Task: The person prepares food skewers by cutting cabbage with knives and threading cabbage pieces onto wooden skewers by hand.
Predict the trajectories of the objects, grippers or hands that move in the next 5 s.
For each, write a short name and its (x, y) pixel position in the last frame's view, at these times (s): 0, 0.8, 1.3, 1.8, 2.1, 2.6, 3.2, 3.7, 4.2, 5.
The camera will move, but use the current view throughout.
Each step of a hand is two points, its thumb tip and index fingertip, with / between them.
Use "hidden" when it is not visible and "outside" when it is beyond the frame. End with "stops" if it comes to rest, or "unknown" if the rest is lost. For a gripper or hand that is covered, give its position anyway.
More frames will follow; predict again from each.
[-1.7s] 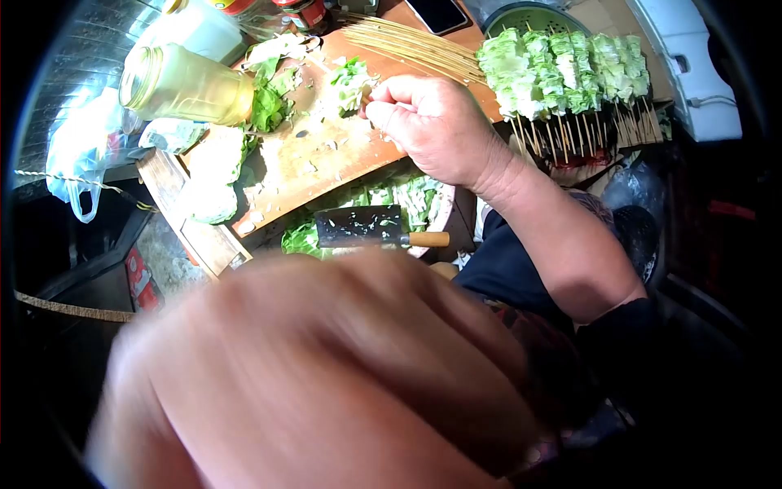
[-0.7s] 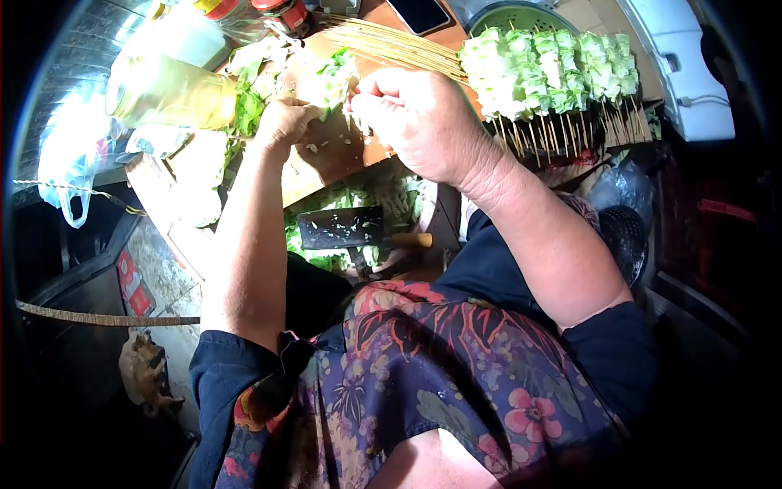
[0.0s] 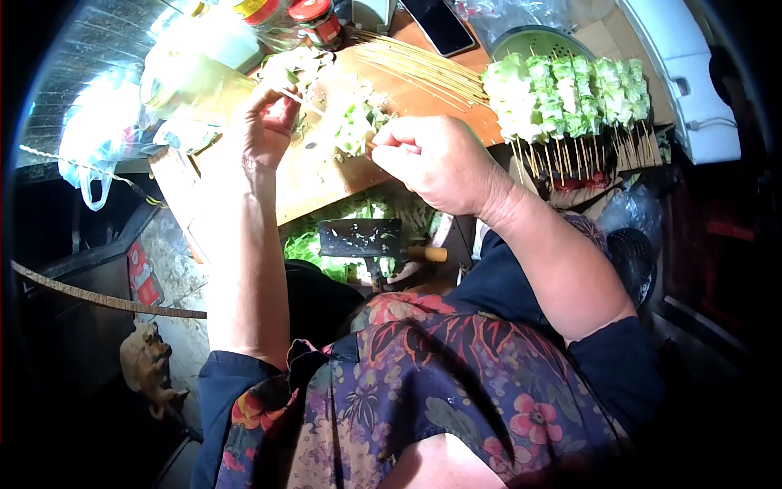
wooden skewer threaded with cabbage: (356, 127) (354, 125) (356, 125) (367, 116) (377, 121) (389, 85) (392, 91) (367, 109) (359, 116) (375, 103)
pale cabbage leaf piece: (280, 76) (267, 70) (287, 70) (334, 93) (357, 102) hidden hidden hidden hidden hidden
green cabbage leaf piece: hidden hidden hidden hidden hidden hidden hidden (301, 75) (289, 65) (354, 77)
left hand: (274, 86)/(277, 84) (270, 77)/(257, 58) (273, 80)/(271, 62) (308, 86)/(315, 76) (347, 101)/(351, 90) (337, 86)/(338, 82) (366, 116)/(363, 102) (297, 71)/(299, 73) (288, 70)/(286, 61) (331, 78)/(337, 65)
right hand: (384, 156)/(384, 162) (383, 156)/(383, 162) (381, 156)/(385, 164) (392, 148)/(395, 160) (398, 146)/(401, 160) (411, 110)/(407, 125) (415, 117)/(419, 132) (398, 137)/(399, 147) (391, 148)/(391, 156) (401, 130)/(395, 144)

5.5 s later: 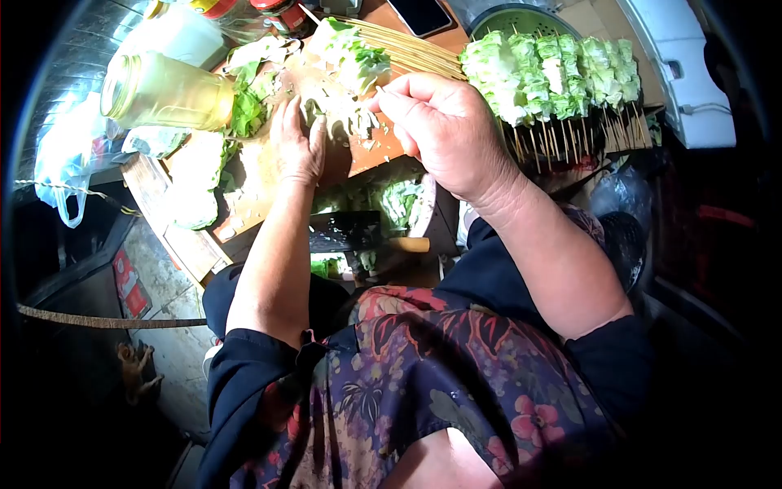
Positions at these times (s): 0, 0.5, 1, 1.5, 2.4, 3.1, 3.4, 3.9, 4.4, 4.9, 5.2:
wooden skewer threaded with cabbage: (354, 60) (353, 56) (349, 88) (370, 100) (363, 98) stops
pale cabbage wedge: (202, 161) (202, 161) (202, 161) (202, 161) (211, 165) (313, 162) (303, 164) (301, 166) (303, 166) (302, 166) (310, 161)
left hand: (322, 118)/(297, 97) (408, 153)/(417, 133) (347, 226)/(350, 198) (171, 191)/(161, 187) (201, 164)/(180, 140) (310, 175)/(295, 136) (299, 160)/(272, 129) (293, 176)/(279, 160) (292, 179)/(279, 161) (291, 184)/(275, 155) (291, 178)/(285, 145)
right hand: (386, 100)/(379, 121) (385, 94)/(374, 108) (373, 120)/(382, 125) (418, 129)/(413, 118) (360, 178)/(345, 160) (338, 171)/(322, 152) (306, 161)/(292, 150) (294, 168)/(284, 162) (285, 167)/(288, 147) (286, 163)/(289, 142) (308, 160)/(308, 134)

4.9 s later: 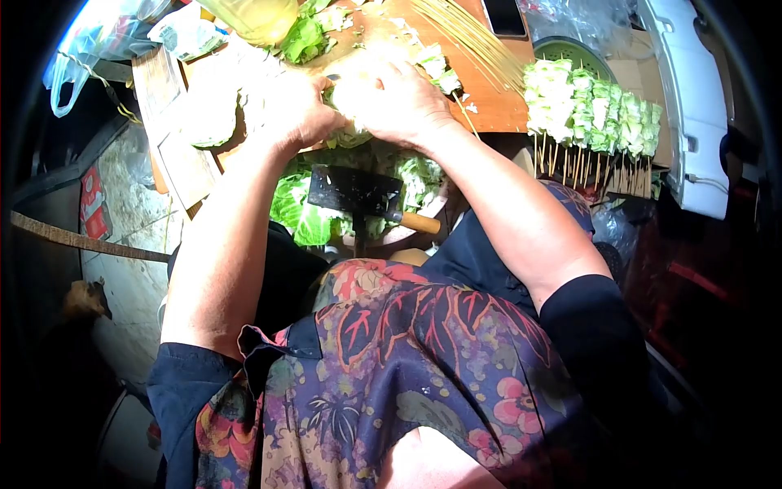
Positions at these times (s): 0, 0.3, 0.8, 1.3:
pale cabbage wedge: (348, 111) (357, 109) (357, 114) (332, 82)
torn cabbage leaves: hidden hidden (385, 96) (400, 79)
left hand: (344, 123)/(331, 90) (342, 118)/(345, 83) (358, 108)/(351, 92) (321, 78)/(313, 68)
right hand: (352, 99)/(358, 80) (375, 104)/(381, 80) (373, 111)/(379, 85) (395, 74)/(403, 66)

